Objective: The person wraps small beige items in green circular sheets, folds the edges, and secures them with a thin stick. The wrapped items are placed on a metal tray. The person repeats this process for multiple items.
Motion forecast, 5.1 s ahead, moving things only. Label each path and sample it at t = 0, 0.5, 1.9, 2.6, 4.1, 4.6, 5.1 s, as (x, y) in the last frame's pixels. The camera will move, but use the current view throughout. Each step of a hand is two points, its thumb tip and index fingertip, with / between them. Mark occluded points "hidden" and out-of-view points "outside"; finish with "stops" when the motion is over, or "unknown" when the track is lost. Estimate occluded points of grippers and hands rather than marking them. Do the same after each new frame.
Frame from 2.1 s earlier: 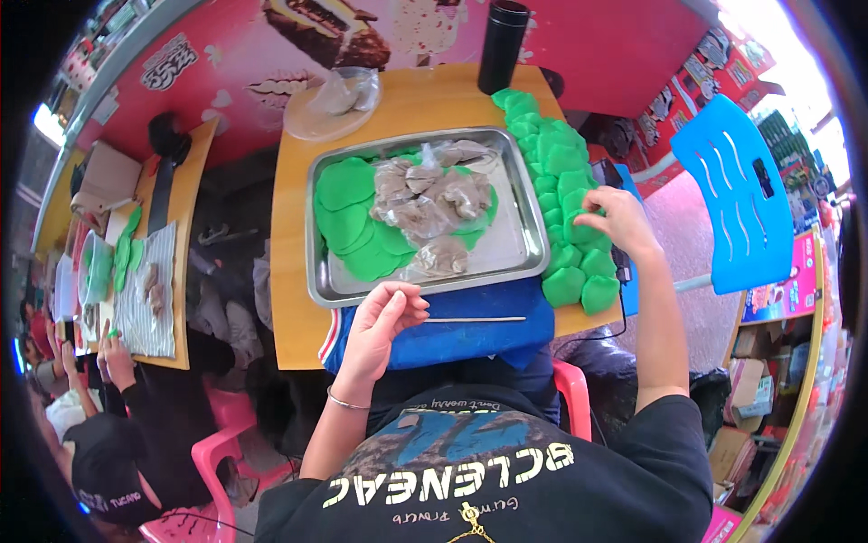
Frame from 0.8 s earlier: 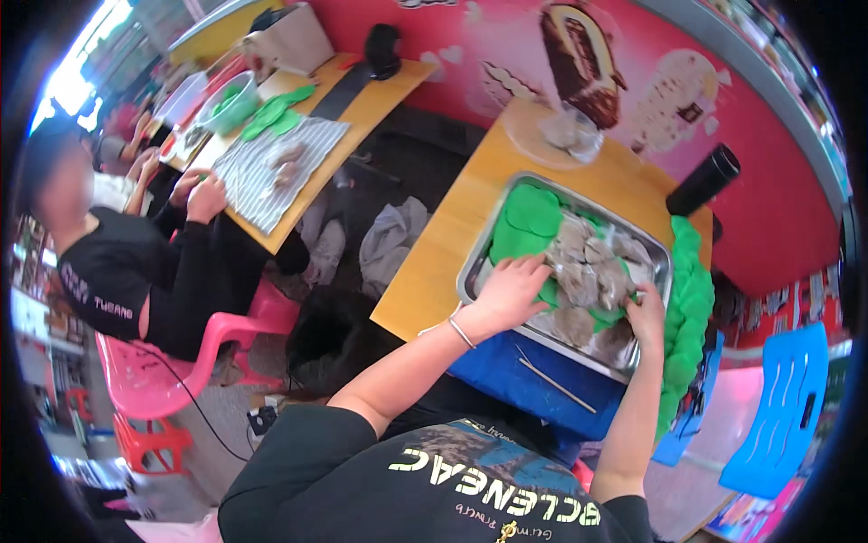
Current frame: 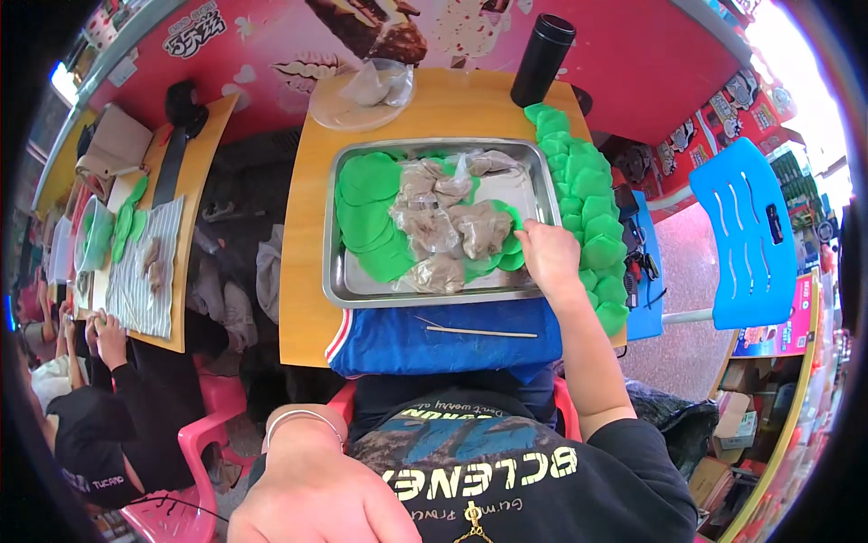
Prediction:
round green fabric pouch: hidden hidden (428, 269) (453, 279) (465, 280) (462, 275) (434, 253)
left hand: outside (401, 220)/(402, 195) (421, 259)/(408, 215) (421, 276)/(422, 247) (444, 305)/(455, 271) (441, 289)/(458, 266) (436, 264)/(424, 257)
right hand: (520, 238)/(532, 235) (512, 239)/(518, 215) (444, 270)/(443, 243) (460, 262)/(471, 259) (465, 241)/(482, 260) (463, 242)/(471, 254) (437, 286)/(447, 274)

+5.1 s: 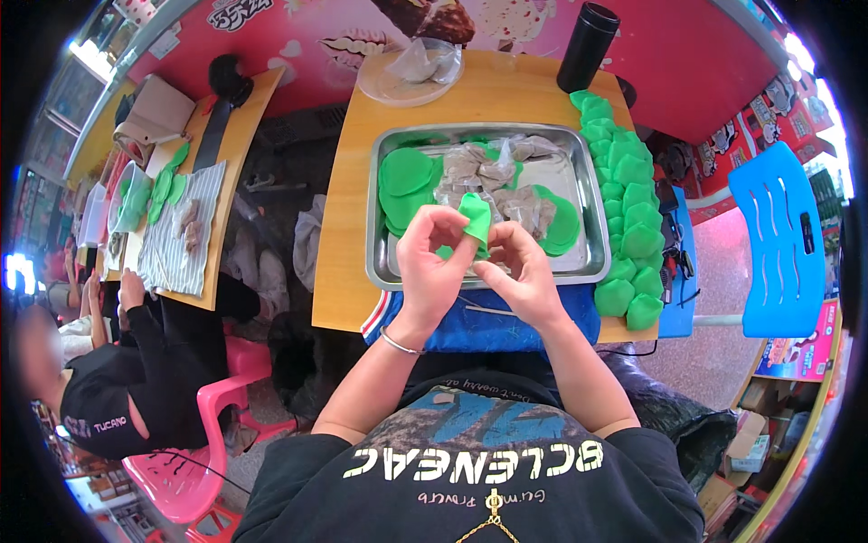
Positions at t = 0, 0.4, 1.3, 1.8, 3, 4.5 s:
round green fabric pouch: (476, 221) (486, 211) (485, 219) (493, 242) (492, 238) (493, 254)
left hand: (477, 233)/(466, 225) (474, 218)/(469, 205) (475, 219)/(470, 216) (470, 249)/(472, 247) (462, 232)/(497, 227) (495, 277)/(492, 261)
right hand: (477, 256)/(487, 244) (491, 239)/(499, 235) (500, 234)/(500, 222) (515, 219)/(519, 215) (521, 228)/(517, 208) (516, 235)/(522, 238)

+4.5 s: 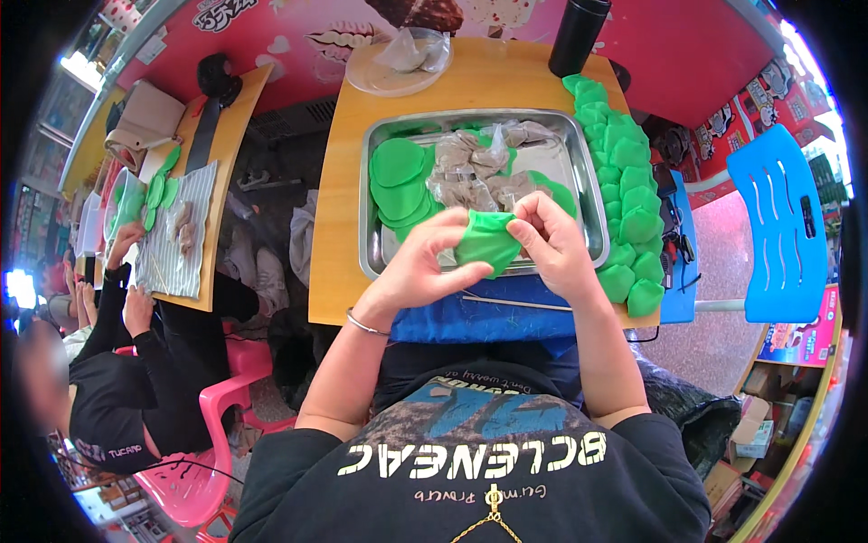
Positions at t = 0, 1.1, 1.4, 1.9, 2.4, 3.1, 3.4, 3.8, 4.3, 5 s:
round green fabric pouch: (487, 243) (484, 272) (467, 279) (445, 273) (452, 257) (480, 278) (479, 270) (483, 289) (498, 273) (489, 264)
thin wooden stick: (517, 303) (517, 303) (517, 303) (491, 296) (492, 264) (513, 280) (511, 273) hidden hidden hidden
left hand: (489, 266)/(485, 250) (485, 262)/(464, 203) (468, 265)/(467, 251) (437, 263)/(441, 251) (443, 271)/(446, 246) (455, 282)/(463, 273) (458, 278)/(466, 266) (466, 292)/(471, 225) (464, 279)/(474, 264) (473, 268)/(482, 250)
right hand: (510, 223)/(516, 226) (532, 199)/(526, 206) (532, 228)/(536, 229) (518, 305)/(513, 293) (539, 275)/(530, 259) (523, 290)/(518, 275) (523, 280)/(519, 266) (517, 290)/(513, 280) (506, 287)/(517, 246) (514, 280)/(516, 245)

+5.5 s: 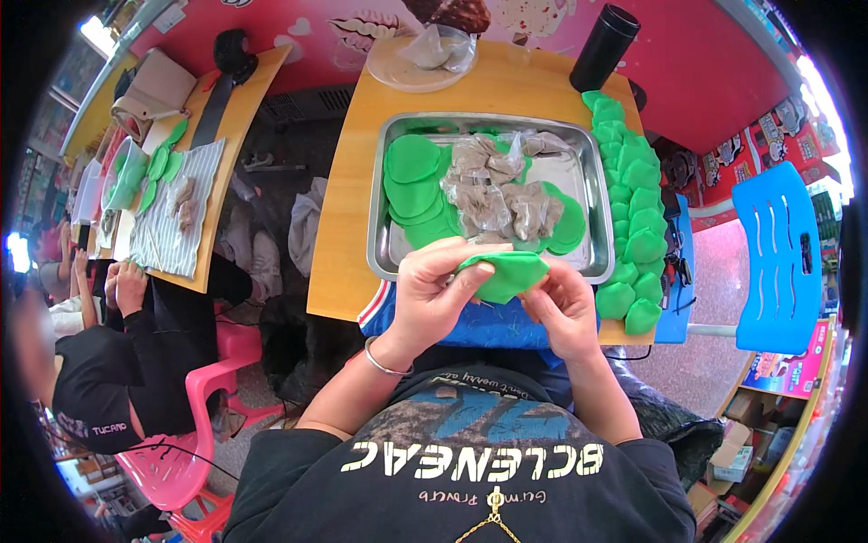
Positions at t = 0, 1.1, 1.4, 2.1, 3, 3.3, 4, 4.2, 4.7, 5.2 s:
round green fabric pouch: (506, 274) (493, 267) (486, 273) (488, 264) (433, 254) (414, 283) (440, 283) (476, 288) (468, 313) (448, 286)
small clear bag of beige filling: (545, 144) (545, 144) (545, 144) (545, 144) (545, 144) (545, 144) (546, 137) (515, 209) (534, 250) (540, 208)
left hand: (491, 266)/(503, 247) (476, 264)/(480, 249) (479, 256)/(482, 243) (456, 240)/(461, 238) (421, 233)/(425, 219) (408, 223)/(413, 247) (447, 216)/(450, 222) (515, 227)/(510, 197) (502, 258)/(494, 252) (434, 208)/(458, 198)
right hand: (526, 296)/(527, 260) (522, 284)/(518, 249) (521, 284)/(512, 259) (521, 286)/(509, 272) (526, 272)/(530, 262) (533, 201)/(545, 188) (559, 135)/(556, 133) (532, 183)/(536, 186) (543, 212)/(535, 195) (553, 173)/(564, 168)

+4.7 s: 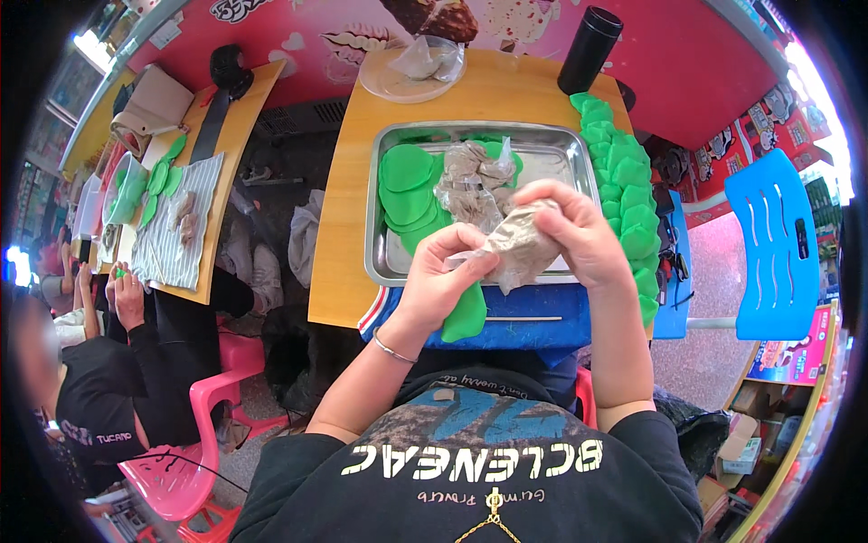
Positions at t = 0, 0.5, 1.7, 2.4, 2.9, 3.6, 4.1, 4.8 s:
round green fabric pouch: (464, 312) (444, 288) (473, 269) (475, 242) (488, 267) (487, 277) (486, 276) (475, 268)
small clear bag of beige filling: (521, 246) (529, 210) (519, 232) (548, 227) (531, 233) (525, 259) (527, 255) (514, 252)
left hand: (494, 258)/(487, 252) (428, 213)/(451, 202) (462, 224)/(468, 208) (448, 231)/(458, 226) (487, 250)/(487, 247) (491, 254)/(492, 256) (494, 257)/(494, 257) (482, 250)/(483, 252)
right hand: (532, 212)/(524, 196) (543, 174)/(553, 169) (519, 242)/(516, 235) (537, 259)/(535, 235) (513, 266)/(515, 240) (503, 272)/(504, 265) (501, 265)/(503, 260) (503, 271)/(493, 256)

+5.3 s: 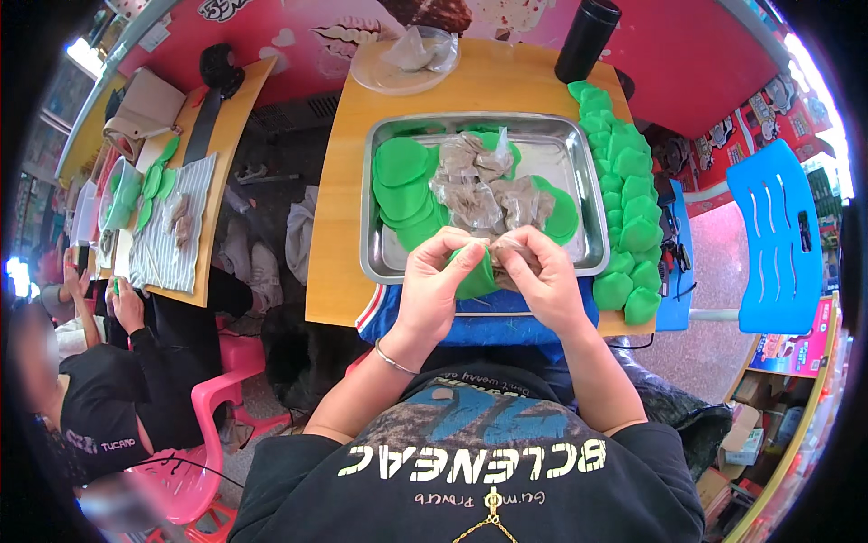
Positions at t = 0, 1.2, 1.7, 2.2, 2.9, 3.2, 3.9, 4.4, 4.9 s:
round green fabric pouch: (475, 273) (477, 244) (465, 244) (481, 238) (488, 258) (495, 268) (496, 257) (496, 249) (505, 261)
small clear bag of beige filling: (510, 261) (504, 268) (500, 254) (519, 242) (520, 254) (520, 258) (526, 254) (527, 232) (532, 244)
left hand: (479, 250)/(482, 250) (487, 261)/(459, 208) (475, 254)/(463, 226) (493, 263)/(477, 224) (491, 271)/(478, 243) (487, 271)/(496, 261) (497, 264)/(499, 251) (483, 245)/(497, 231) (501, 268)/(504, 239)
right hand: (501, 256)/(498, 253) (491, 251)/(493, 250) (490, 261)/(489, 242) (494, 243)/(499, 217) (508, 255)/(509, 242) (510, 259)/(512, 249) (517, 259)/(519, 246) (529, 246)/(533, 223) (546, 244)/(539, 222)

